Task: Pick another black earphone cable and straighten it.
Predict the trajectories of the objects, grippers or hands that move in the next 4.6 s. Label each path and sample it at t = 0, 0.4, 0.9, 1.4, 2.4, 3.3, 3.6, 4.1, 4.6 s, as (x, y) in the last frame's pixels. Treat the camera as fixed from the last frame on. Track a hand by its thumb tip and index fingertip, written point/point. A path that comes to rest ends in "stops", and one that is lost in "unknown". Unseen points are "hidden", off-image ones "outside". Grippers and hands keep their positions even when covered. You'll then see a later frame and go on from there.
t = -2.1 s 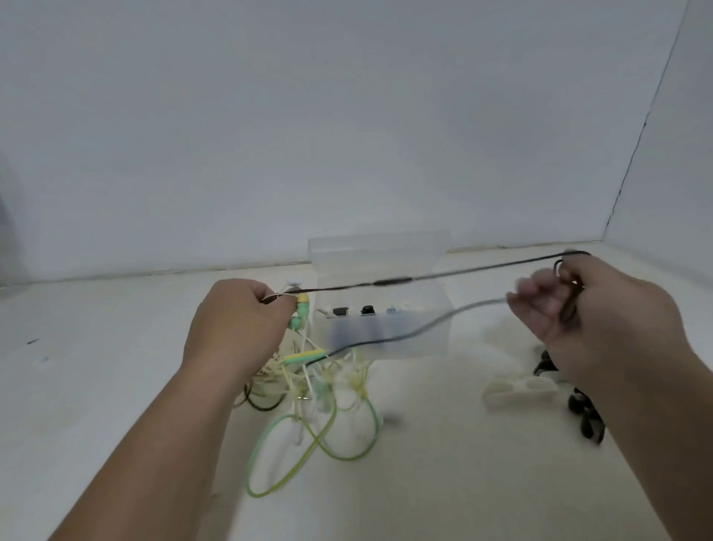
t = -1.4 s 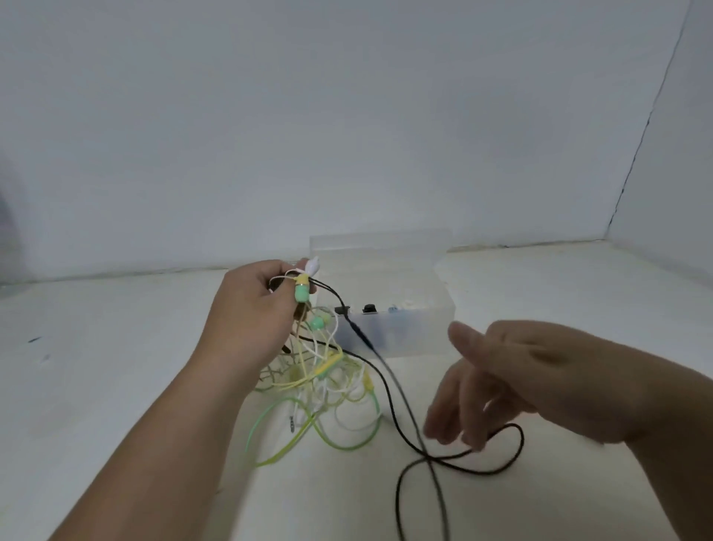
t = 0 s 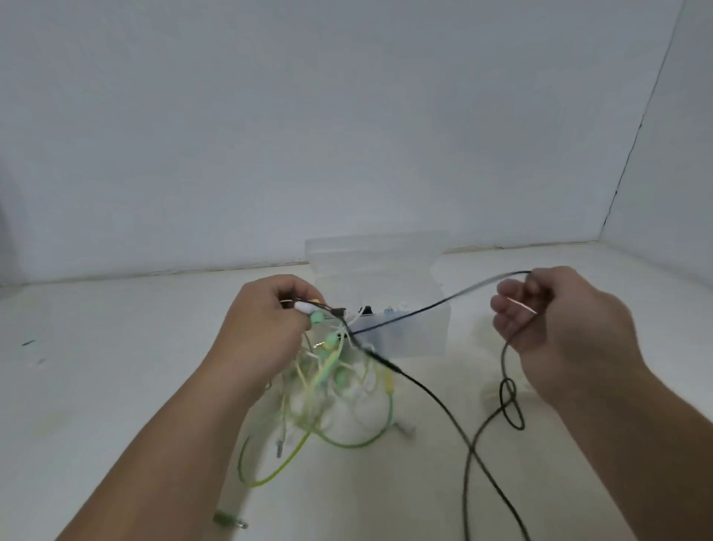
black earphone cable: (435, 390) (450, 400) (432, 410) (473, 361) (457, 372) (463, 356) (448, 381) (452, 381) (456, 384)
tangle of green, yellow and white earphones: (315, 396) (311, 400) (317, 421) (325, 409) (321, 429) (327, 408) (328, 411) (321, 405) (341, 415)
left hand: (304, 317)/(326, 311) (308, 301)/(320, 291) (366, 316)/(373, 318) (337, 347)/(351, 321) (401, 353)/(398, 323) (311, 338)/(321, 317) (365, 339)/(320, 322) (299, 287)/(283, 303) (409, 318)/(402, 316)
right hand: (523, 284)/(531, 290) (509, 302)/(507, 317) (359, 378)/(361, 378) (508, 265)/(506, 276) (463, 281)/(482, 303) (512, 274)/(534, 298) (449, 316)/(422, 346) (465, 298)/(481, 319) (456, 279)/(430, 304)

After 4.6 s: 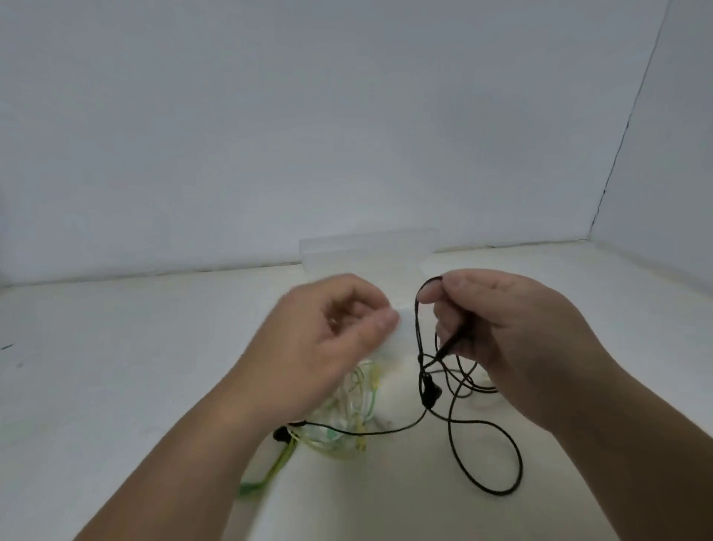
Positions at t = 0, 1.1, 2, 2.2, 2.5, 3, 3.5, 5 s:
black earphone cable: (446, 385) (451, 369) (453, 370) (454, 370) (452, 371) (446, 383) (452, 368) (441, 385)
tangle of green, yellow and white earphones: (329, 418) (329, 418) (287, 398) (286, 403) (264, 395) stops
left hand: (397, 318)/(391, 316) (325, 303)/(313, 318) (333, 316)/(345, 344) (326, 333)/(338, 349) (316, 327)/(325, 328) (399, 328)/(395, 311) (352, 305)/(359, 312) (359, 313)/(365, 320)
right hand: (445, 278)/(419, 303) (505, 239)/(504, 265) (487, 273)/(488, 283) (489, 267)/(486, 285) (481, 280)/(484, 294) (458, 277)/(487, 320) (508, 269)/(519, 289) (401, 333)/(454, 349)

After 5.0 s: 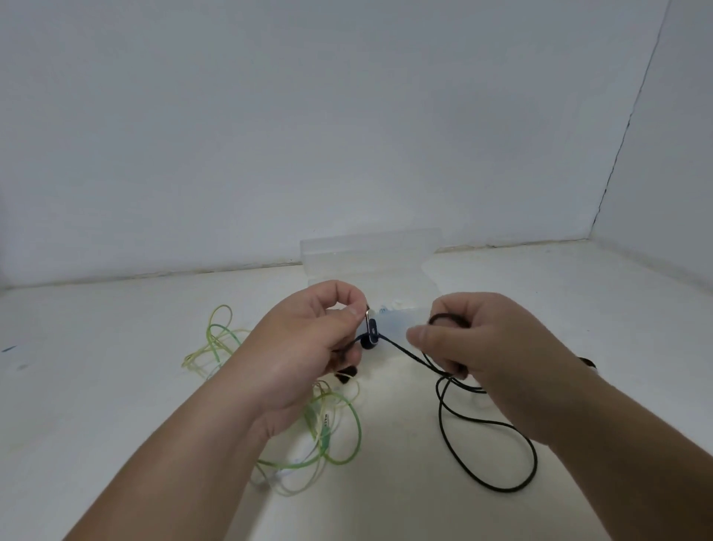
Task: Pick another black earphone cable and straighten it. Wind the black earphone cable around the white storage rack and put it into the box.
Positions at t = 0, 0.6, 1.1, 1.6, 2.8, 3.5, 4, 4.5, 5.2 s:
black earphone cable: (443, 385) (446, 390) (447, 388) (450, 381) (470, 412) (461, 409) (453, 406) (458, 428) (437, 415)
white cable storage rack: (502, 382) (502, 382) (502, 382) (502, 382) (502, 382) (510, 393) (488, 350) (420, 343) (365, 295)
left hand: (361, 313)/(367, 320) (373, 307)/(379, 317) (374, 309)/(380, 320) (349, 314)/(336, 328) (387, 345)/(356, 404) (377, 334)/(354, 366) (430, 335)/(428, 334) (421, 338)/(430, 329) (369, 302)/(354, 287)
right hand: (404, 333)/(456, 349) (397, 344)/(439, 345) (417, 344)/(435, 344) (488, 242)/(524, 300) (523, 361)/(515, 356) (516, 392)/(492, 363) (477, 313)/(443, 295) (470, 266)/(455, 257) (442, 316)/(435, 315)

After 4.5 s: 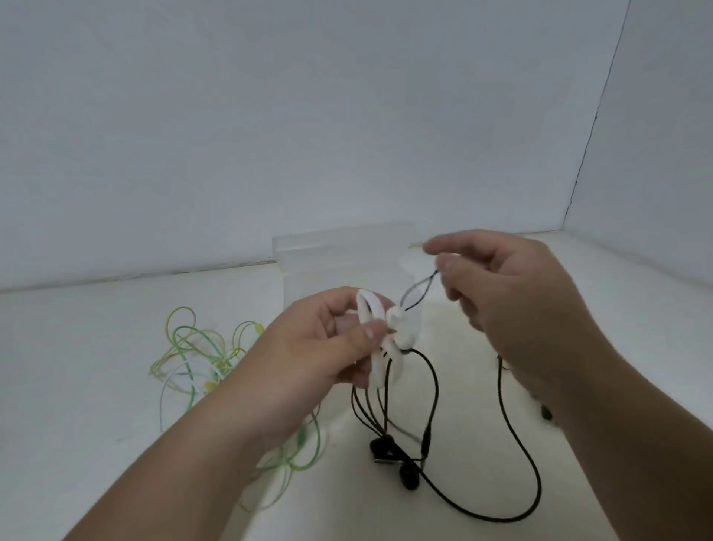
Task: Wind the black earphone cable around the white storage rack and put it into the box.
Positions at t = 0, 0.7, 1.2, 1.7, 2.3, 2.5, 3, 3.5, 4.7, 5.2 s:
black earphone cable: (429, 418) (410, 407) (408, 414) (409, 404) (425, 374) (421, 373) (411, 399) (411, 387) (414, 401) (417, 400)
white cable storage rack: (382, 335) (329, 289) (331, 298) (365, 317) (369, 325) (350, 315) (362, 338) (371, 345) (392, 343) (399, 334)
left hand: (391, 330)/(401, 321) (339, 296)/(324, 282) (338, 291)/(332, 275) (390, 343)/(384, 293) (377, 337)/(389, 296) (353, 321)/(370, 284) (360, 340)/(389, 312) (376, 356)/(396, 318) (392, 369)/(408, 302) (393, 369)/(395, 298)
right hand: (439, 257)/(424, 248) (414, 308)/(406, 307) (364, 365)/(362, 370) (389, 306)/(387, 310) (567, 206)/(562, 207) (603, 222)/(598, 217) (409, 279)/(385, 266) (397, 293)/(408, 324) (411, 271)/(404, 304) (412, 275)/(408, 310)

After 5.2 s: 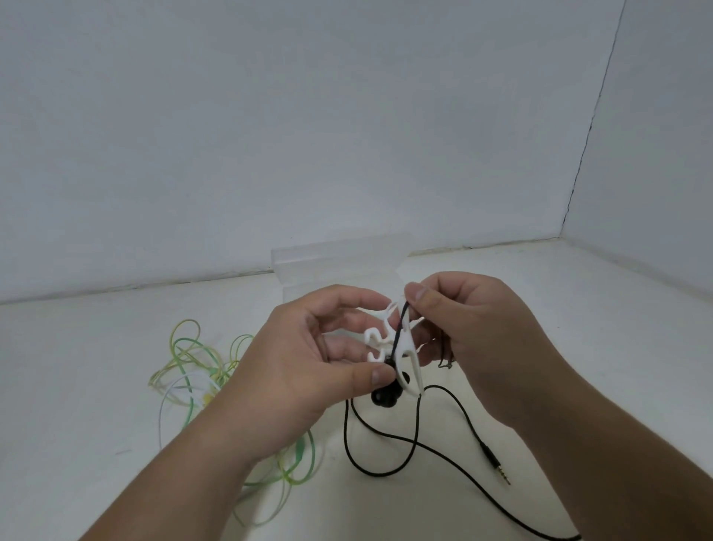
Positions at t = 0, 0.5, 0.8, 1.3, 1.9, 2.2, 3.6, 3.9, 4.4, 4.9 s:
black earphone cable: (414, 413) (414, 412) (411, 413) (410, 414) (412, 416) (410, 415) (383, 407) (382, 408) (411, 404) (387, 402)
white cable storage rack: (396, 348) (405, 350) (390, 344) (395, 336) (386, 340) (392, 343) (349, 298) (348, 299) (375, 348) (371, 311)
left hand: (391, 382)/(393, 310) (403, 376)/(407, 311) (382, 368)/(391, 308) (388, 364)/(385, 315) (383, 345)/(389, 330) (354, 299)/(366, 303) (353, 310)/(341, 284) (343, 311)/(341, 286) (378, 363)/(380, 335) (378, 338)/(366, 300)
right hand: (409, 287)/(405, 323) (409, 296)/(416, 324) (402, 294)/(409, 322) (409, 289)/(420, 312) (400, 300)/(415, 321) (409, 303)/(425, 326) (375, 334)/(367, 378) (375, 343)/(368, 381) (430, 294)/(418, 321) (393, 327)/(390, 359)

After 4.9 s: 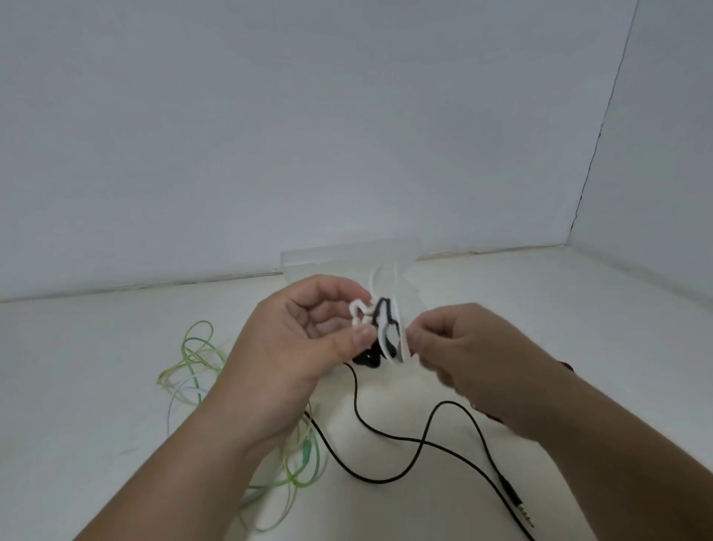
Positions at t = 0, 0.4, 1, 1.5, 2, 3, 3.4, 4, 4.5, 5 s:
black earphone cable: (396, 407) (383, 401) (407, 408) (378, 393) (394, 404) (375, 392) (402, 398) (407, 396) (378, 376) (379, 377)
white cable storage rack: (381, 316) (339, 297) (397, 360) (359, 303) (377, 337) (344, 314) (380, 342) (402, 346) (360, 305) (353, 311)
left hand: (388, 342)/(377, 304) (348, 307)/(337, 286) (393, 380)/(399, 354) (369, 328)/(356, 295) (378, 357)/(383, 340) (347, 326)/(340, 302) (375, 355)/(379, 332) (396, 371)/(395, 341) (374, 322)/(356, 293) (354, 328)/(355, 304)
right hand: (401, 332)/(398, 364) (384, 352)/(379, 383) (431, 283)/(445, 329) (391, 346)/(387, 389) (388, 347)/(395, 373) (377, 357)/(368, 391) (411, 300)/(414, 334) (422, 293)/(425, 331) (386, 344)/(378, 385) (384, 356)/(389, 381)

